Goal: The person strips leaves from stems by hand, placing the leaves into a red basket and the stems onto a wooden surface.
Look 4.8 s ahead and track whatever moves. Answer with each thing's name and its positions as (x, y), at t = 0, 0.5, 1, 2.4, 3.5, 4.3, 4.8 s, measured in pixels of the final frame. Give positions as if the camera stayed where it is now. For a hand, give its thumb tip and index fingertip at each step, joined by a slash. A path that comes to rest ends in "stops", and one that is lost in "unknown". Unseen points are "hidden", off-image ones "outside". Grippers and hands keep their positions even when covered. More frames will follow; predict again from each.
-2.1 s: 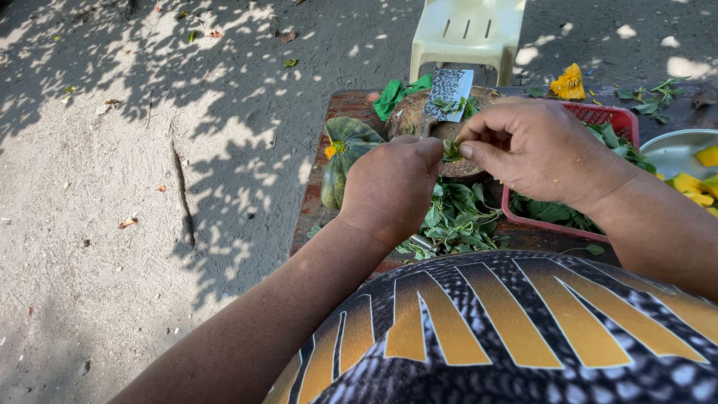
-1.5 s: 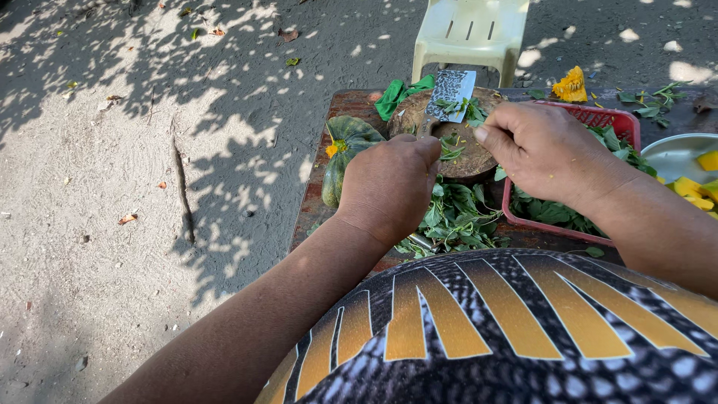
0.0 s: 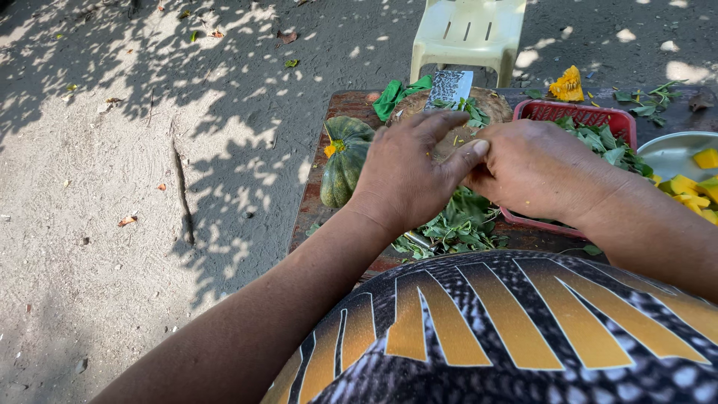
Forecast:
leafy green sprig: (454, 147) (446, 161) (430, 170) (437, 147) (434, 146) (428, 158) (436, 162)
left hand: (479, 149)/(462, 116) (440, 162)/(432, 169) (448, 126)/(459, 151) (448, 168)/(448, 168) (442, 169)/(437, 178) (434, 168)/(436, 165) (437, 168)/(444, 173)
right hand: (465, 169)/(481, 158) (474, 148)/(472, 155) (461, 147)/(445, 144) (463, 138)/(469, 131) (465, 149)/(469, 153) (458, 154)/(452, 149) (454, 153)/(454, 154)

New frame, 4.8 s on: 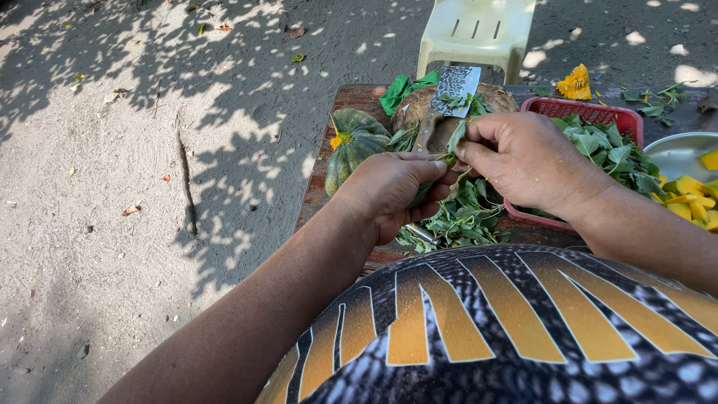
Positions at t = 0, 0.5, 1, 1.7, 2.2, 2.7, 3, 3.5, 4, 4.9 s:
leafy green sprig: (447, 157) (431, 164) (457, 154) (441, 161) (453, 169) (543, 153) (534, 166) (534, 166) hidden hidden
leafy green sprig: (404, 139) (404, 139) (404, 139) (404, 139) (404, 139) (404, 139) (404, 139) (404, 139) (424, 139) (427, 189)
left hand: (442, 166)/(449, 172) (428, 158)/(437, 172) (452, 162)/(446, 164) (439, 171)/(442, 168) (439, 174)/(438, 177) (437, 164)/(446, 155) (415, 171)/(422, 160) (392, 188)/(400, 193) (384, 191)/(390, 204) (424, 174)/(430, 162)
right hand: (459, 151)/(460, 153) (454, 162)/(453, 147) (458, 163)/(466, 180) (449, 158)/(454, 167) (470, 164)/(469, 157) (560, 143)/(548, 139) (537, 159)/(535, 159) (451, 172)/(455, 175) (442, 157)/(444, 167) (502, 148)/(491, 155)

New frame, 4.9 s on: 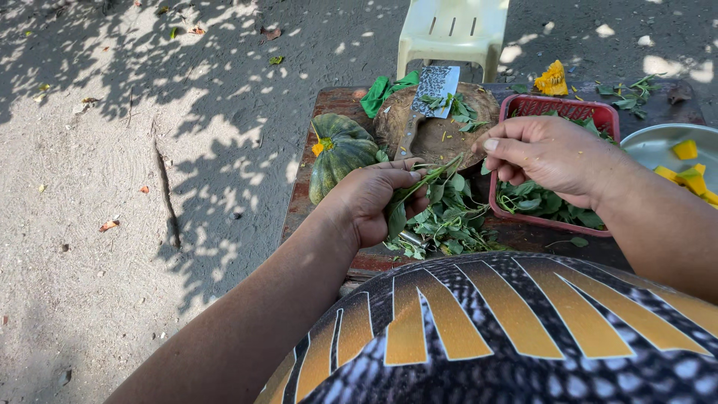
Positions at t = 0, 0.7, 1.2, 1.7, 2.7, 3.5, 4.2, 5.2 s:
leafy green sprig: (417, 189) (437, 200) (428, 183) (425, 185) (447, 178) (444, 160) (454, 161) (453, 167)
left hand: (415, 173)/(421, 162) (434, 175)/(426, 177) (425, 185)/(420, 183) (418, 170)/(420, 173) (429, 168)/(436, 185) (423, 160)/(435, 176) (434, 167)/(444, 184) (439, 174)/(436, 187)
right hand: (490, 146)/(479, 153) (467, 192)/(472, 187) (466, 172)/(465, 176) (475, 175)/(468, 169) (467, 153)/(465, 148) (475, 148)/(483, 171) (462, 164)/(457, 175) (479, 159)/(485, 163)

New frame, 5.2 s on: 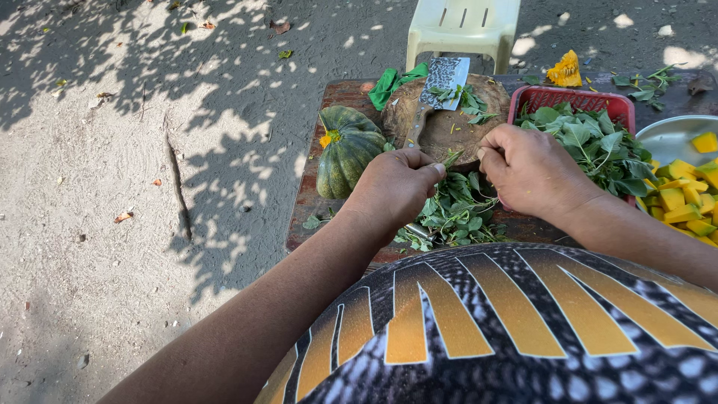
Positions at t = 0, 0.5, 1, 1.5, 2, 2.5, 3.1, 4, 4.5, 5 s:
leafy green sprig: (447, 163) (449, 168) (443, 164) (448, 162) (443, 167) (440, 165) (445, 160) (443, 157) (434, 166) (433, 171)
left hand: (442, 169)/(439, 183) (441, 181)/(431, 181) (436, 174)/(430, 171) (440, 174)/(433, 172) (437, 175)/(430, 170) (435, 172)/(424, 170) (437, 176)/(439, 180) (439, 168)/(443, 173) (424, 161)/(437, 174) (420, 165)/(435, 179)
right hand: (483, 155)/(489, 158) (464, 165)/(465, 156) (477, 155)/(489, 159) (460, 164)/(468, 158) (454, 171)/(452, 158) (464, 153)/(469, 142) (456, 161)/(461, 160) (453, 159)/(460, 159) (469, 148)/(465, 158) (464, 141)/(452, 173)

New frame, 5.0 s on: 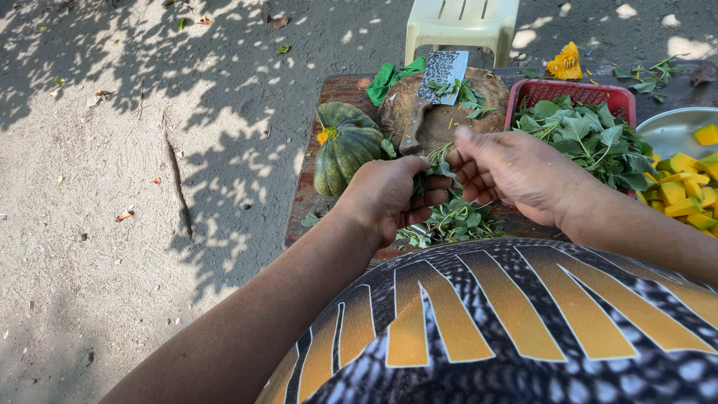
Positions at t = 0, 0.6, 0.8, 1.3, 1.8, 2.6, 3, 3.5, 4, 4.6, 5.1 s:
leafy green sprig: (435, 166) (413, 165) (411, 164) (430, 180) (437, 187) (453, 192) (454, 175) (524, 156) hidden hidden hidden
broad-leaved green sprig: (388, 148) (388, 148) (388, 148) (388, 148) (388, 148) (388, 148) (388, 148) (388, 148) (423, 154) (385, 181) (429, 184)
left hand: (421, 160)/(437, 174) (405, 163)/(419, 170) (405, 162)/(417, 168) (431, 146)/(436, 174) (436, 169)/(434, 182) (437, 167)/(441, 177) (459, 152)/(468, 159) (410, 172)/(414, 178) (388, 207)/(391, 213) (388, 186)/(413, 202) (422, 182)/(438, 163)
right hand: (466, 136)/(454, 169) (482, 179)/(485, 171) (472, 209)/(471, 198) (464, 156)/(460, 169) (457, 165)/(452, 157) (457, 164)/(463, 167) (480, 149)/(469, 147) (526, 161)/(531, 157) (437, 172)/(443, 155) (425, 200)/(428, 193) (484, 145)/(480, 153)

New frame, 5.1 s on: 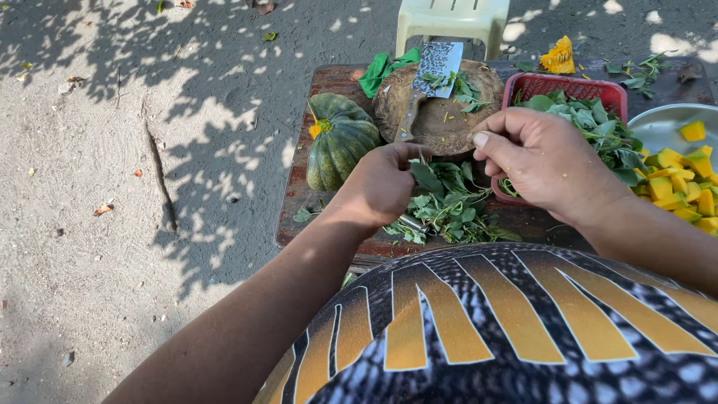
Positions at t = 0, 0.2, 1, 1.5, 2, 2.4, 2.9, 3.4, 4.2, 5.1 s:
broad-leaved green sprig: (424, 175) (451, 160) (449, 165) (437, 160) (420, 157) (429, 158) (430, 166) (430, 170) (430, 178) (451, 156)
left hand: (416, 175)/(432, 156) (442, 176)/(441, 134) (447, 172)/(437, 165) (429, 157)/(427, 162) (413, 148)/(411, 157) (419, 145)/(418, 156) (425, 148)/(423, 160) (430, 156)/(424, 162) (426, 166)/(422, 168) (401, 120)/(417, 151)
right hand: (478, 137)/(474, 145) (463, 138)/(460, 153) (468, 169)/(466, 174) (461, 157)/(456, 168) (461, 181)/(465, 161) (441, 161)/(450, 143) (455, 151)/(459, 146) (446, 158)/(451, 148) (448, 166)/(450, 156) (455, 164)/(449, 168)

